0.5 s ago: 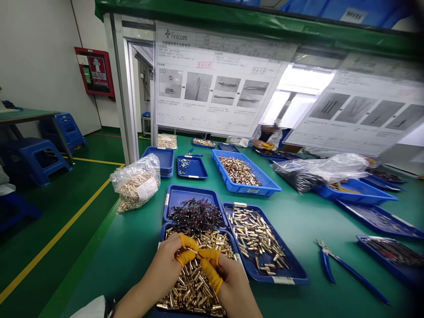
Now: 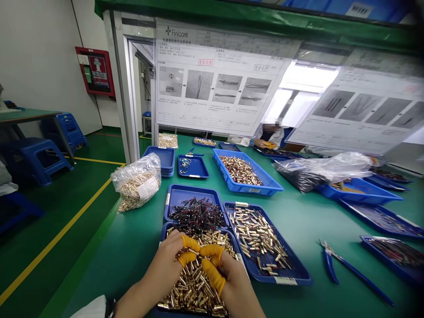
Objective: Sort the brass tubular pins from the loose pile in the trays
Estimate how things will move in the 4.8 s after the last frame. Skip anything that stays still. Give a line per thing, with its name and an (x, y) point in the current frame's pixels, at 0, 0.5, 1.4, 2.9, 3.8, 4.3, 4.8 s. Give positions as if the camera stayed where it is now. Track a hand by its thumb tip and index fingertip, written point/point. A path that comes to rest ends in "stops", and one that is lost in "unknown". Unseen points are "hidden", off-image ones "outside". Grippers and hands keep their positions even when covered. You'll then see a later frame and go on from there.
brass tube: (194, 253) (196, 254) (198, 261) hidden hidden hidden hidden
left hand: (190, 252)/(199, 257) (192, 253)/(200, 255) (196, 260)/(203, 261) (198, 256)/(201, 260) (197, 264)/(200, 265) (194, 254)/(197, 259) (173, 254)/(188, 257)
right hand: (199, 260)/(201, 264) (203, 258)/(205, 253) (201, 263)/(207, 254) (205, 262)/(206, 267) (202, 263)/(206, 267) (203, 261)/(204, 266) (197, 264)/(211, 269)

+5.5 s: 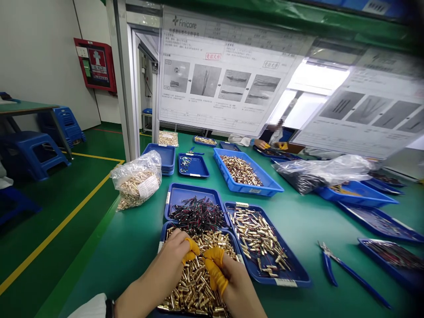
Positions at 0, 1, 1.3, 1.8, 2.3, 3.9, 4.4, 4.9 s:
brass tube: (195, 256) (197, 256) (198, 255) (197, 254) (200, 267) hidden hidden hidden
black sensor with red and black wires: (203, 257) (212, 264) (215, 267) (217, 268) hidden hidden hidden hidden
left hand: (176, 255)/(192, 263) (187, 255)/(200, 260) (190, 255)/(200, 260) (188, 255)/(200, 260) (182, 267)/(199, 277) (197, 286)/(188, 294) (176, 257)/(186, 260) (196, 255)/(199, 261)
right hand: (202, 260)/(201, 270) (206, 263)/(200, 269) (206, 264)/(205, 278) (207, 263)/(205, 277) (203, 268)/(210, 278) unknown

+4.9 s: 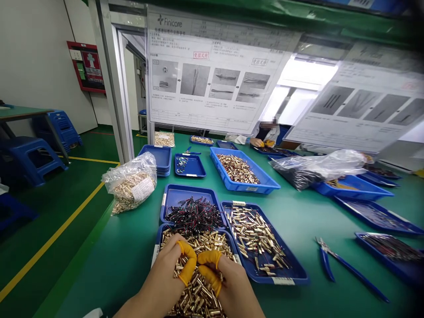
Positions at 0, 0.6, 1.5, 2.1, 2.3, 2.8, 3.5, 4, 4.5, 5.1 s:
brass tube: hidden hidden hidden (188, 252) (189, 253) (194, 267) (195, 264) hidden hidden hidden
black sensor with red and black wires: (197, 263) (199, 264) (205, 258) (199, 261) (199, 262) hidden hidden hidden hidden hidden
left hand: (190, 258)/(193, 264) (194, 260)/(198, 262) (168, 279)/(189, 283) (188, 257)/(193, 251) (190, 258)/(194, 252) (204, 271)/(204, 269) (190, 265)/(200, 264) (207, 288)/(203, 301) (191, 270)/(199, 263) (194, 257)/(200, 256)
right hand: (205, 268)/(197, 270) (200, 264)/(202, 278) (203, 258)/(209, 273) (201, 265)/(195, 267) (200, 265)/(194, 269) (199, 266)/(200, 263) (203, 262)/(208, 265) (194, 289)/(195, 272) (216, 261)/(220, 275) (197, 270)/(198, 264)

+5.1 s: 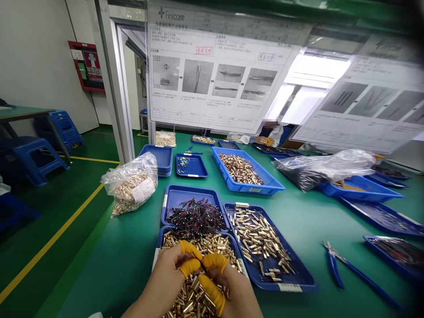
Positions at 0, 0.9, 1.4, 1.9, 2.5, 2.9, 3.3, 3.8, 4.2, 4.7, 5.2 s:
brass tube: hidden hidden (194, 264) (194, 266) (201, 285) hidden hidden hidden hidden hidden hidden
black sensor with red and black wires: (202, 265) (209, 264) (203, 266) (205, 273) hidden hidden hidden hidden hidden hidden hidden
black sensor with red and black wires: hidden hidden hidden hidden hidden hidden hidden (200, 266) (203, 275) (210, 272) (204, 269)
left hand: (197, 262)/(202, 261) (170, 273)/(188, 286) (186, 265)/(199, 271) (188, 264)/(200, 271) (189, 285)/(197, 292) (193, 286)/(198, 296) (169, 242)/(178, 236) (199, 260)/(198, 260) (202, 269)/(200, 270) (172, 278)/(186, 276) (178, 274)/(196, 269)
right hand: (199, 276)/(201, 270) (204, 271)/(212, 268) (203, 273)/(201, 274) (203, 275)/(211, 299) (205, 282)/(208, 287) (205, 284)/(200, 286) (251, 239)/(259, 233) (200, 277)/(199, 268) (203, 279)/(205, 291) (211, 271)/(212, 280) (206, 271)/(200, 275)

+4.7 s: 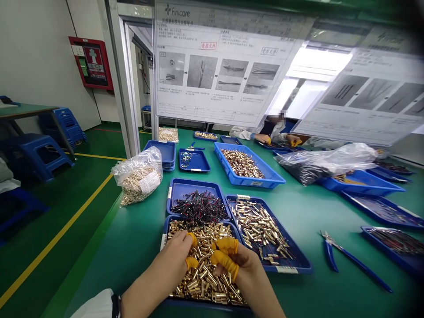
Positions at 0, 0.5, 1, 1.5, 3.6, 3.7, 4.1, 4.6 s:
brass tube: hidden (200, 247) (202, 252) (203, 260) hidden hidden hidden hidden
left hand: (178, 259)/(192, 257) (184, 255)/(201, 250) (189, 252)/(206, 253) (197, 265)/(206, 268) (202, 284)/(185, 292) (196, 263)/(194, 271) (162, 230)/(178, 230) (192, 245)/(204, 253)
right hand: (215, 249)/(215, 258) (210, 251)/(204, 255) (207, 255)/(209, 272) (208, 256)/(213, 267) unknown

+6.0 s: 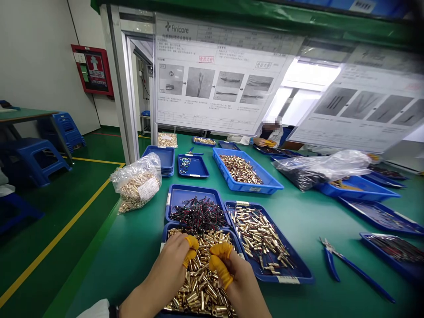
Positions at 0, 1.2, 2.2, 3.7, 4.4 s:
brass tube: hidden (202, 265) (209, 288) hidden hidden
left hand: (176, 261)/(197, 256) (195, 264)/(204, 273) (195, 277)/(200, 300) (203, 264)/(206, 270) (199, 258)/(205, 261)
right hand: (209, 256)/(209, 262) (205, 269)/(216, 281) (199, 293)/(214, 290) (211, 263)/(210, 268) (205, 267)/(203, 266)

